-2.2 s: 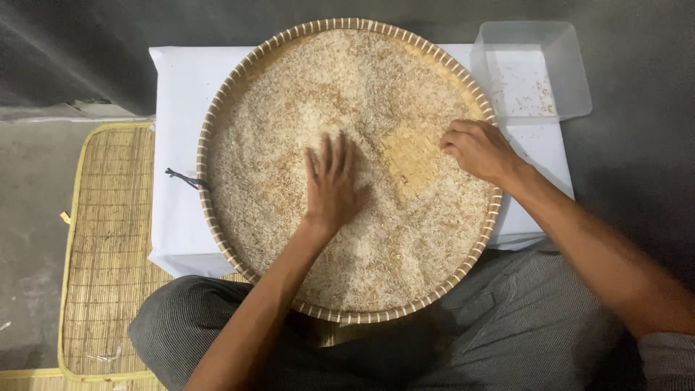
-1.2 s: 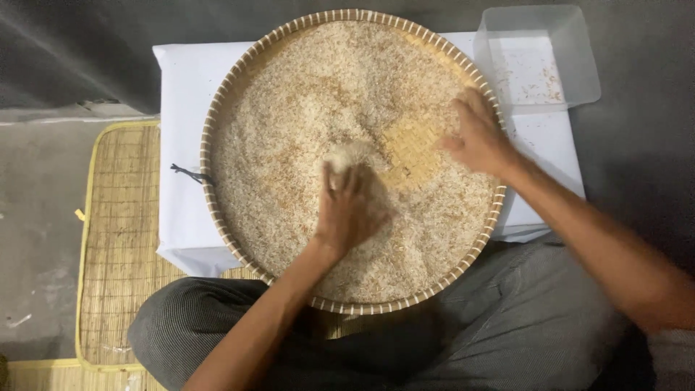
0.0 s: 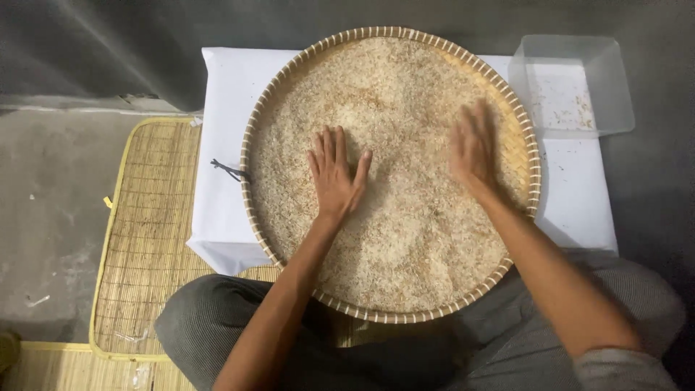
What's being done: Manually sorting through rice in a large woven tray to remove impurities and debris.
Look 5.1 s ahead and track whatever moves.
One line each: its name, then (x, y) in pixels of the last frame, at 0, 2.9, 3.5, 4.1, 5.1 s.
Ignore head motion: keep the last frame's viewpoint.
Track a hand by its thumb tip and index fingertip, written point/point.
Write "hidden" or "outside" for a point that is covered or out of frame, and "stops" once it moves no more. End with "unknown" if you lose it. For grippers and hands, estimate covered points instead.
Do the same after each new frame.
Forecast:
pile of white rice with brown husks: (389, 174) (383, 189) (384, 187) (389, 173) (389, 173)
left hand: (369, 150)/(341, 126) outside (368, 26)/outside (363, 184)/(356, 160) (371, 158)/(369, 151)
right hand: (448, 128)/(456, 107) outside (385, 23)/(370, 1) (419, 178)/(411, 162) (558, 95)/(561, 90)

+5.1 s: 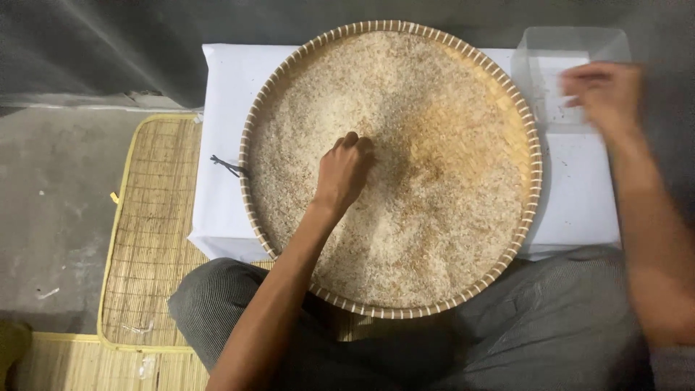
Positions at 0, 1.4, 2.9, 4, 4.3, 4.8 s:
left hand: (372, 152)/(370, 145) (373, 163)/(378, 157) (369, 162)/(373, 155) (373, 152)/(376, 148) (368, 162)/(370, 154) (365, 160)/(365, 154)
right hand: (564, 85)/(567, 79) (432, 151)/(426, 147) (436, 176)/(431, 171) (548, 93)/(546, 71) (433, 167)/(415, 152) (414, 174)/(404, 167)

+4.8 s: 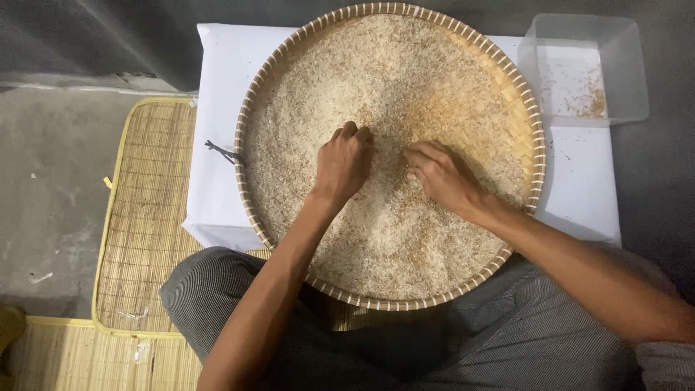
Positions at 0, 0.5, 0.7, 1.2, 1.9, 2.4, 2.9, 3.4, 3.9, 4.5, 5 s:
left hand: (366, 150)/(366, 144) (367, 149)/(369, 145) (367, 149)/(369, 144) (355, 142)/(357, 121) (400, 177)/(386, 122) (408, 190)/(406, 151) (412, 181)/(399, 145) (420, 203)/(412, 145) (396, 163)/(379, 118) (382, 142)/(358, 109) (382, 142)/(362, 106)
right hand: (415, 166)/(406, 158) (428, 150)/(421, 142) (435, 141)/(429, 133) (598, 76)/(597, 70) (415, 192)/(420, 127) (422, 146)/(414, 129) (425, 142)/(421, 141) (548, 81)/(546, 67) (462, 130)/(478, 91) (379, 122)/(402, 83) (439, 131)/(455, 105)

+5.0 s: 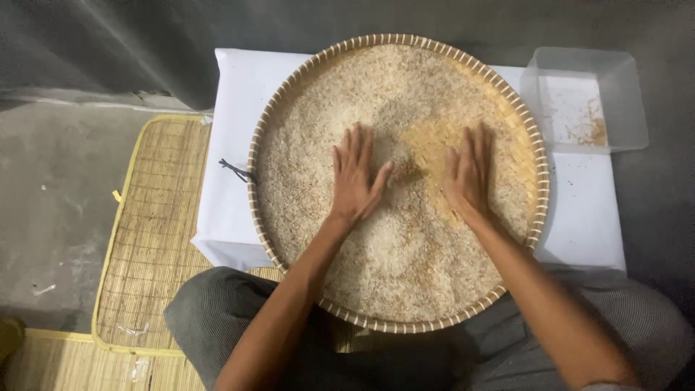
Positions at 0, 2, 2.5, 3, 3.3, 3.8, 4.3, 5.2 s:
right hand: (446, 150)/(462, 126) (472, 15)/(441, 2) (456, 16)/(414, 6) (433, 8)/(377, 4) (411, 4)/(346, 5) (454, 171)/(449, 140) (439, 197)/(428, 179) (574, 117)/(573, 106)

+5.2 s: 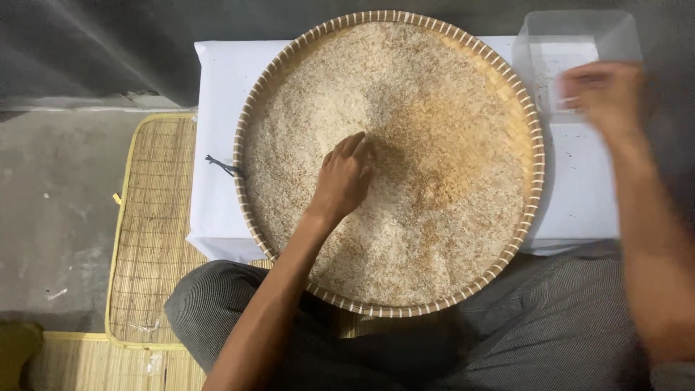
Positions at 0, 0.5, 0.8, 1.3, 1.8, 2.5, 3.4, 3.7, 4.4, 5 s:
left hand: (363, 167)/(369, 134) (348, 154)/(348, 148) (349, 154)/(350, 156) (361, 160)/(366, 155) (366, 159)/(370, 152) (370, 164)/(373, 162) (373, 159)/(370, 164) (373, 166)/(377, 164) (372, 164)/(378, 164) (374, 159)/(376, 158)
right hand: (566, 93)/(564, 81) (454, 152)/(437, 125) (417, 171)/(404, 163) (432, 151)/(424, 144) (641, 58)/(644, 49) (417, 145)/(389, 129) (601, 83)/(612, 62) (422, 147)/(405, 132) (417, 141)/(412, 134) (631, 63)/(633, 51)

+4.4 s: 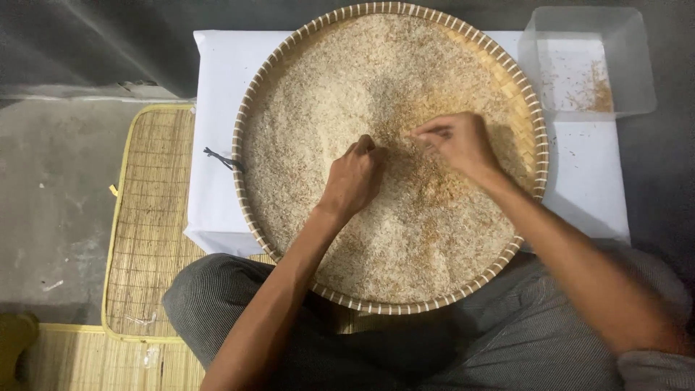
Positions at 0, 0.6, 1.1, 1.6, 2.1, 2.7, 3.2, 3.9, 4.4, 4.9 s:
left hand: (379, 160)/(385, 160) (381, 155)/(383, 153) (380, 164)/(383, 161) (399, 176)/(399, 175) (392, 176)/(405, 171) (386, 168)/(390, 164) (410, 186)/(414, 189) (395, 176)/(397, 175) (386, 171)/(394, 170) (425, 209)/(411, 203)
right hand: (426, 137)/(421, 130) (648, 60)/(650, 48) (422, 160)/(412, 157) (449, 133)/(441, 124) (612, 64)/(625, 29) (437, 168)/(429, 159) (480, 124)/(475, 112) (459, 156)/(440, 142) (431, 173)/(418, 169) (503, 117)/(502, 104)

